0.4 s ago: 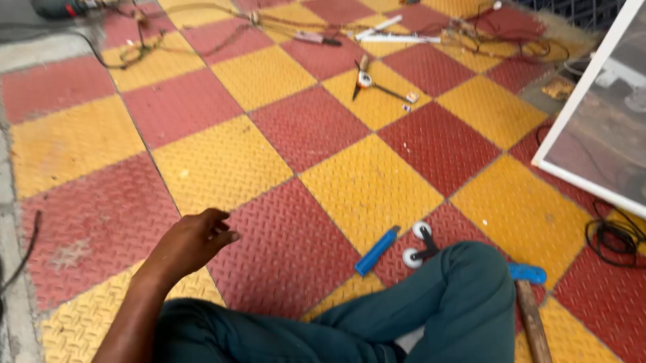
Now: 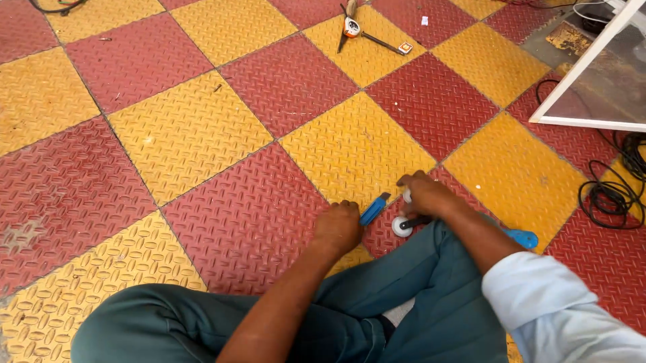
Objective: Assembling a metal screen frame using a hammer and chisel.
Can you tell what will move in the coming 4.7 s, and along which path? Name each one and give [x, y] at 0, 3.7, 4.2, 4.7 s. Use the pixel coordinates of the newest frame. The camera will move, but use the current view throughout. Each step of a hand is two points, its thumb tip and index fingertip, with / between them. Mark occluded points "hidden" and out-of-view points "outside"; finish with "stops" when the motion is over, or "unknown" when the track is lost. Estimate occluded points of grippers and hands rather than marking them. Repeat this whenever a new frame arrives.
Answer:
blue utility knife: [372, 211] outside stops
two-wheeled spline roller: [414, 217] outside stops

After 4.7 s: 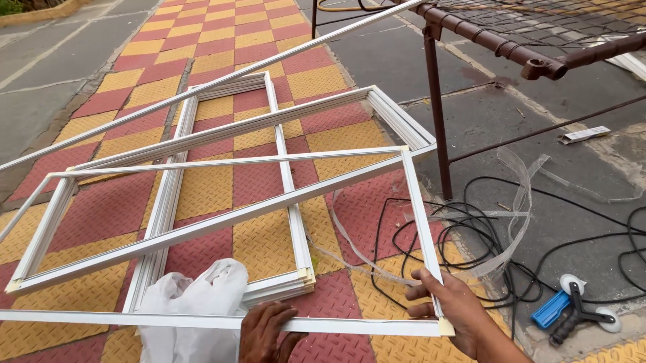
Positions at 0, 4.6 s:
left hand: [301, 331]/[291, 309] outside
right hand: [424, 267]/[414, 275] outside

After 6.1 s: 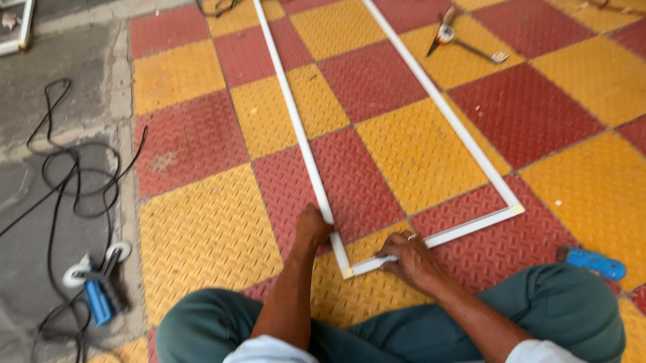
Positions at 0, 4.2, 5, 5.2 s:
white rectangular screen frame: [358, 106] [365, 137] stops
wooden-handled chisel: [441, 31] [496, 26] [324, 153] [298, 176]
thin dark metal file: [473, 49] [492, 40] [350, 216] [334, 234]
right hand: [383, 269]/[379, 258] [497, 58]/[511, 60] [350, 198]/[344, 197] [331, 212]/[327, 215]

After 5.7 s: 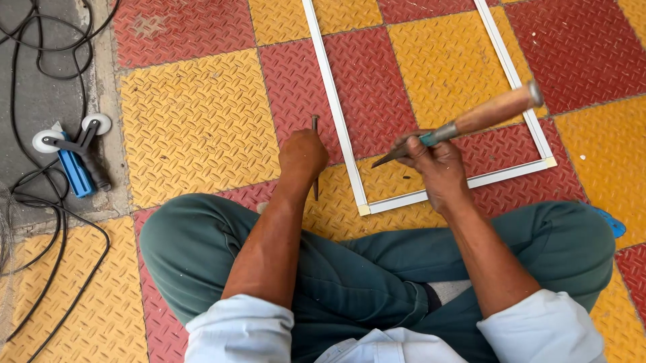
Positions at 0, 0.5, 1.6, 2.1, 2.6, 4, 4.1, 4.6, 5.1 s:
wooden-handled chisel: [454, 128] [407, 130] [334, 117] [346, 116] [347, 116] [366, 126] stops
thin dark metal file: [315, 158] [322, 190] stops
blue-headed hammer with wooden handle: [612, 225] [612, 225] [612, 225] [625, 213] [635, 203] [455, 83] [473, 63] [483, 64] [463, 70]
left hand: [320, 143]/[311, 143] [355, 149]/[357, 129] [348, 129]/[340, 113] [364, 132]/[353, 118] [364, 129]/[352, 111] [380, 139]/[361, 117] stops
right hand: [410, 142]/[403, 140] [380, 160]/[378, 155] unknown

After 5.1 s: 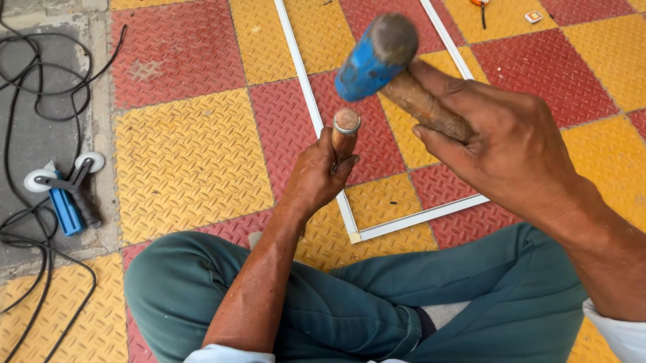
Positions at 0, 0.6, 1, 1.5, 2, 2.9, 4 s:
wooden-handled chisel: [343, 145] [373, 132] [348, 120] [326, 138] [327, 143] [360, 148] [337, 133]
blue-headed hammer with wooden handle: [416, 97] [463, 169] [403, 252] [394, 259] [395, 260] [478, 100] [472, 195]
left hand: [359, 160]/[339, 141] [379, 151]/[363, 129] [364, 129]/[344, 119] [341, 144]/[324, 139] [340, 150]/[325, 143] [371, 161]/[354, 146] [354, 137]/[332, 133]
right hand: [421, 136]/[419, 74] [444, 195]/[458, 131] [391, 266]/[399, 221] [382, 268]/[388, 227] [383, 269]/[388, 228] [467, 137]/[483, 66] [452, 218]/[466, 157]

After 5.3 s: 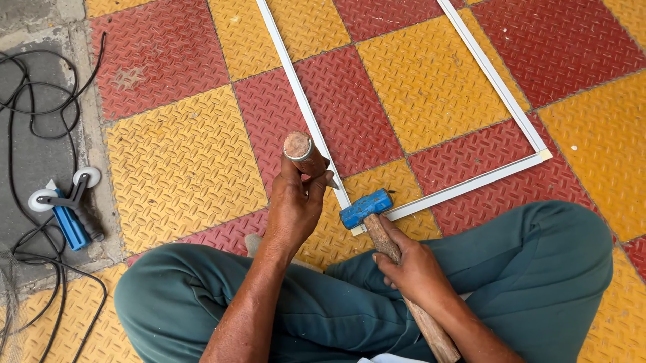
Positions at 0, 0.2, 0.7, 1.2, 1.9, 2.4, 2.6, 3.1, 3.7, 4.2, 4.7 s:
wooden-handled chisel: [314, 165] [312, 163] [332, 158] [350, 151] [330, 139] [313, 155] [328, 146] [309, 135] [330, 138] [322, 138] [351, 149]
blue-headed hammer with wooden handle: [390, 251] [390, 250] [397, 245] [431, 139] [401, 244] [390, 248] [392, 247] [393, 243] [392, 239] [474, 198] [434, 151]
left hand: [328, 174]/[314, 158] [327, 171]/[313, 156] [345, 169]/[322, 156] [361, 165]/[344, 147] [346, 151]/[324, 141] [328, 174]/[315, 154] [342, 164]/[326, 141] [329, 144]/[310, 130] [348, 154]/[330, 128] [339, 146]/[319, 133] [363, 163]/[349, 141]
right hand: [375, 258]/[381, 216] [376, 259]/[382, 217] [383, 260]/[390, 213] [445, 171]/[448, 97] [389, 257]/[391, 214] [382, 264]/[377, 217] [382, 262]/[378, 214] [383, 259]/[385, 218] [384, 255]/[386, 212] [459, 226]/[487, 176] [430, 189]/[435, 128]

